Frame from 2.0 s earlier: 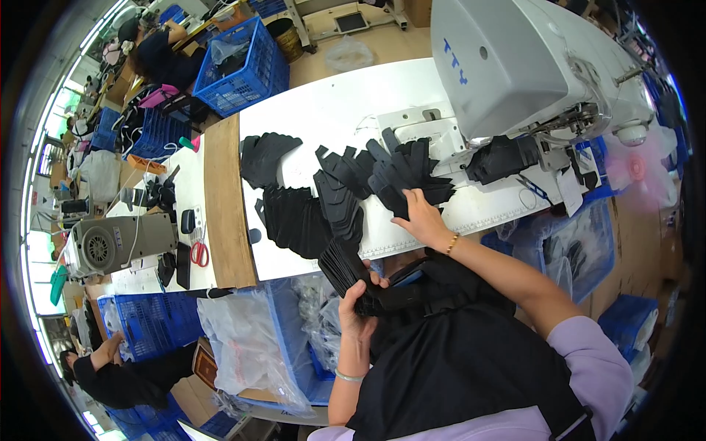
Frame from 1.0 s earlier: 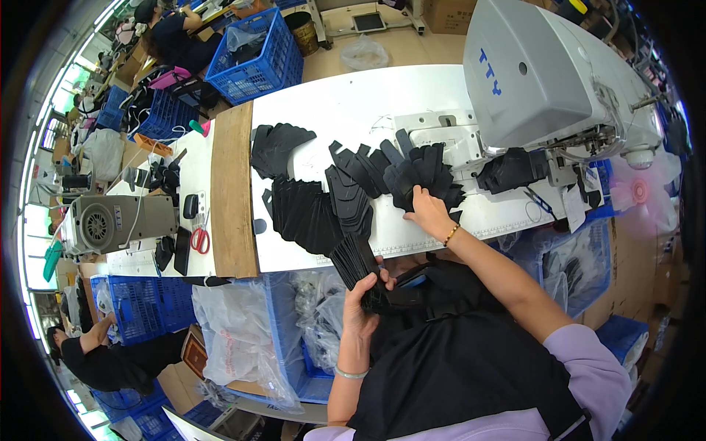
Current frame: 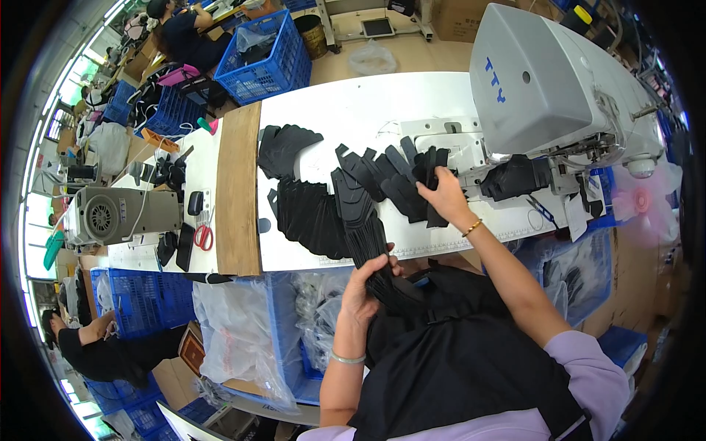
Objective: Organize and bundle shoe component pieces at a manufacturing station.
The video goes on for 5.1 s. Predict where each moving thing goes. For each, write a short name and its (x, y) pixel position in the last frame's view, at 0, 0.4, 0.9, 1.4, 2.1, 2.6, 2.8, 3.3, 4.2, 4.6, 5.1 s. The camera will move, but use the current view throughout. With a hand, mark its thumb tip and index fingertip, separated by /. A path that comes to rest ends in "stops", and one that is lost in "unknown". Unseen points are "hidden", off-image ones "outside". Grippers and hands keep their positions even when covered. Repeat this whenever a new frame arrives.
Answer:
stack of black shoe pieces: (373, 256) (395, 213) (386, 213) (392, 220) (387, 220) (348, 240) (355, 243) (378, 258) (391, 272) (398, 274) (402, 277)
small bunch of black shoe pieces: (432, 182) (428, 223) (423, 234) (410, 210) (431, 230) (441, 240) (436, 232) (403, 242) hidden hidden hidden
left hand: (381, 257)/(391, 247) (409, 215)/(409, 206) (390, 212)/(399, 210) (385, 206)/(403, 204) (373, 216)/(396, 209) (326, 243)/(350, 213) (343, 251)/(360, 222) (395, 277)/(396, 252) (412, 298)/(406, 271) (418, 296)/(410, 272) (422, 299)/(410, 274)
right hand: (420, 185)/(435, 177) (406, 185)/(412, 193) (391, 198)/(396, 210) (401, 183)/(398, 195) (387, 198)/(389, 191) (444, 258)/(438, 243) (439, 248)/(443, 230) (414, 276)/(421, 263) (427, 258)/(426, 229) (441, 261)/(423, 270) (426, 274)/(423, 244)

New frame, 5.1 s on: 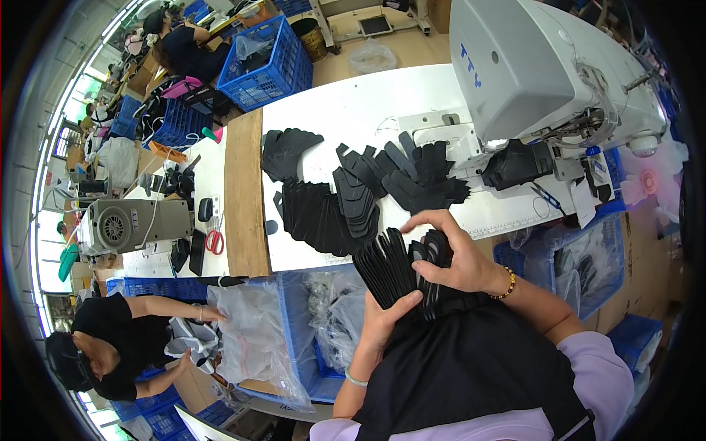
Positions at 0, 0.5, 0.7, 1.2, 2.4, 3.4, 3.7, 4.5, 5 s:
stack of black shoe pieces: (397, 270) (401, 272) (401, 276) (402, 277) (406, 277) (361, 247) (284, 232) (317, 260) (386, 218)
thick batch of black shoe pieces: hidden hidden hidden hidden hidden (394, 262) (338, 189) (311, 152) (311, 152)
left hand: (419, 291)/(407, 267) (420, 295)/(409, 269) (421, 296)/(411, 270) (422, 297)/(415, 275) (426, 292)/(419, 277) (374, 253)/(387, 247) (295, 223)/(303, 217) (324, 253)/(326, 262) (397, 212)/(403, 218)
right hand: (419, 267)/(414, 236) (419, 262)/(415, 233) (410, 258)/(423, 235) (419, 253)/(395, 232) (395, 269)/(400, 243) (374, 224)/(380, 235) (323, 129)/(326, 138) (327, 116)/(329, 113) (413, 209)/(421, 188)

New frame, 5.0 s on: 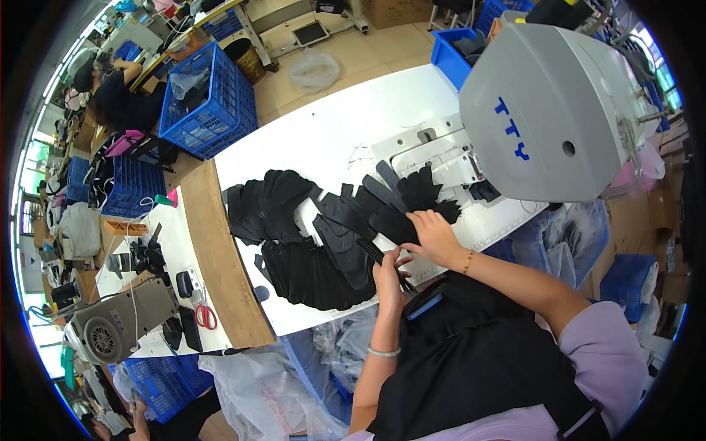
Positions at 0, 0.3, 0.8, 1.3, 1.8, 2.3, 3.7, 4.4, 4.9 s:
stack of black shoe pieces: (383, 260) (387, 272) (409, 262) (395, 272) (395, 288) (390, 269) (419, 261) (413, 274) (400, 274)
fanned bunch of black shoe pieces: (419, 207) (422, 210) (432, 210) (420, 204) (422, 206) (422, 206) (431, 258) hidden hidden
left hand: (393, 251)/(400, 255) (394, 260)/(395, 258) (396, 253)/(409, 237) (392, 254)/(397, 253) (392, 274)/(397, 276) (399, 260)/(399, 255) (417, 252)/(428, 244) (398, 256)/(414, 255) (402, 270)/(408, 256)
right hand: (407, 242)/(412, 218) (401, 245)/(408, 231) (398, 255)/(403, 245) (410, 215)/(424, 215) (408, 247)/(410, 229) (408, 231)/(428, 193) (433, 290)/(423, 274) (436, 250)/(430, 252) (396, 210)/(405, 184)

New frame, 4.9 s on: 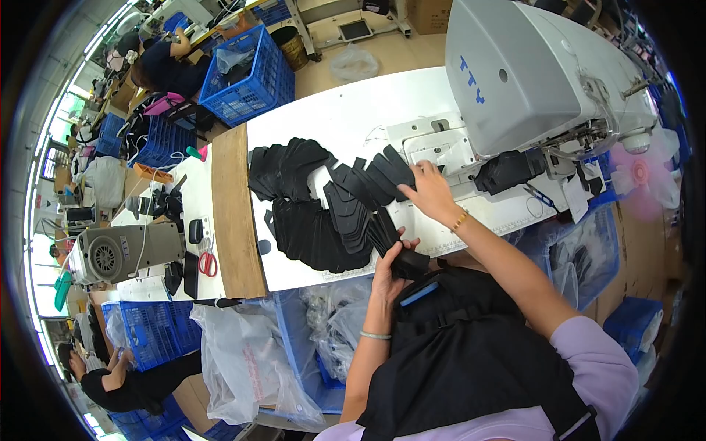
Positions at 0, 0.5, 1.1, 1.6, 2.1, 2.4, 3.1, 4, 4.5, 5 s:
stack of black shoe pieces: (394, 247) (390, 253) (387, 261) (389, 250) (382, 272) (384, 278) (412, 288) (404, 276) (387, 284) (386, 286)
row of overlapping black shoe pieces: (394, 174) (390, 175) (411, 215) (403, 257) hidden hidden hidden hidden hidden hidden
left hand: (396, 241)/(405, 232) (387, 245)/(398, 238) (384, 247)/(395, 241) (388, 245)/(404, 234) (380, 303)/(406, 273) (381, 310)/(405, 277) (424, 307)/(425, 286) (433, 307)/(425, 281) (390, 306)/(411, 274) (389, 305)/(398, 272)
right hand: (401, 187)/(412, 166) (396, 193)/(409, 176) (405, 226)/(408, 231) (403, 261)/(420, 229) (393, 298)/(387, 210) (394, 303)/(373, 235) (399, 301)/(380, 265) (394, 296)/(388, 240) (401, 293)/(399, 262) (407, 294)/(400, 282)

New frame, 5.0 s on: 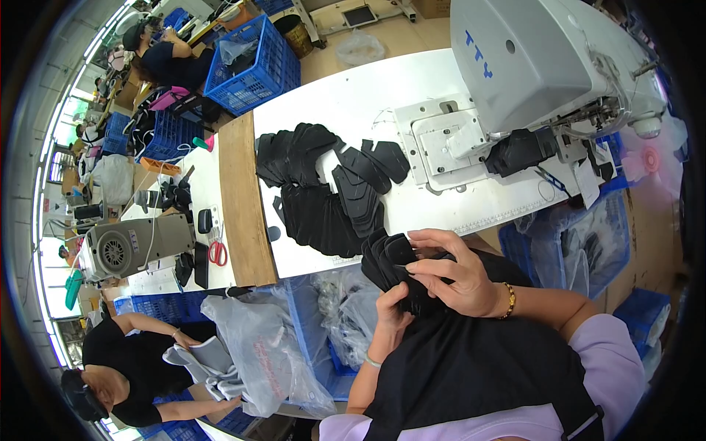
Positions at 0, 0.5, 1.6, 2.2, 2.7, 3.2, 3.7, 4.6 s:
stack of black shoe pieces: (397, 269) (396, 274) (407, 280) (408, 278) (412, 276) (415, 274) (383, 253) (310, 298)
batch of black shoe pieces: hidden hidden (448, 275) (448, 273) (449, 270) (450, 264) (426, 265) (320, 142)
left hand: (400, 289)/(409, 255) (405, 294)/(411, 261) (427, 304)/(428, 265) (432, 300)/(430, 263) (440, 294)/(430, 258) (443, 293)/(431, 255) (400, 257)/(418, 258) (314, 286)/(318, 288)
right hand: (419, 277)/(412, 265) (430, 286)/(423, 284) (440, 290)/(432, 270) (444, 287)/(437, 263) (447, 281)/(416, 253) (449, 281)/(436, 254) (441, 265)/(415, 237) (306, 128)/(313, 136)

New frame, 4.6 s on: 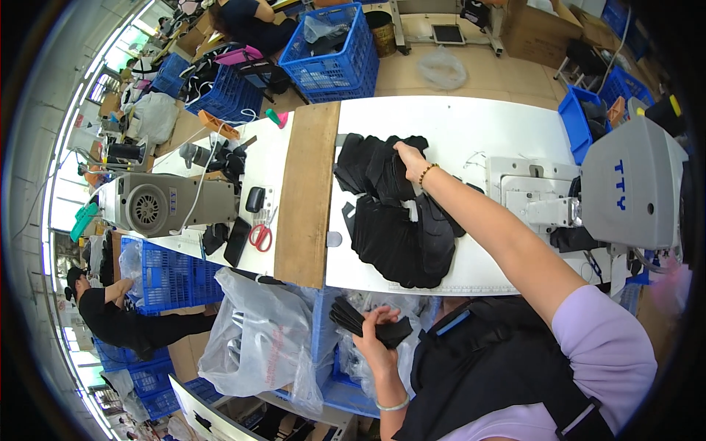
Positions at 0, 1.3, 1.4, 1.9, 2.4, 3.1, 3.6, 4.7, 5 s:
stack of black shoe pieces: (364, 324) (401, 297) (432, 293) (549, 312) (538, 340) (513, 332) (483, 368) (525, 391) (448, 389)
batch of black shoe pieces: (399, 163) (413, 156) (413, 156) hidden hidden hidden hidden hidden hidden
rubber band: (584, 271) (584, 271) (584, 271) (584, 271) (577, 264) (531, 390) (490, 373) (520, 398) (454, 400)
left hand: (372, 313)/(374, 316) (401, 281)/(406, 274) (422, 270)/(440, 264) (557, 307)/(558, 308) (541, 336)/(538, 339) (522, 344)/(515, 343) (482, 375)/(481, 366) (509, 402)/(509, 394) (460, 396)/(454, 392)
right hand: (391, 145)/(391, 153) (413, 296)/(401, 256) (436, 319)/(432, 275) (538, 335)/(555, 313) (573, 275)/(575, 269) (531, 393)/(526, 393) (495, 372)/(488, 356) (516, 391)/(504, 383) (478, 385)/(476, 393)

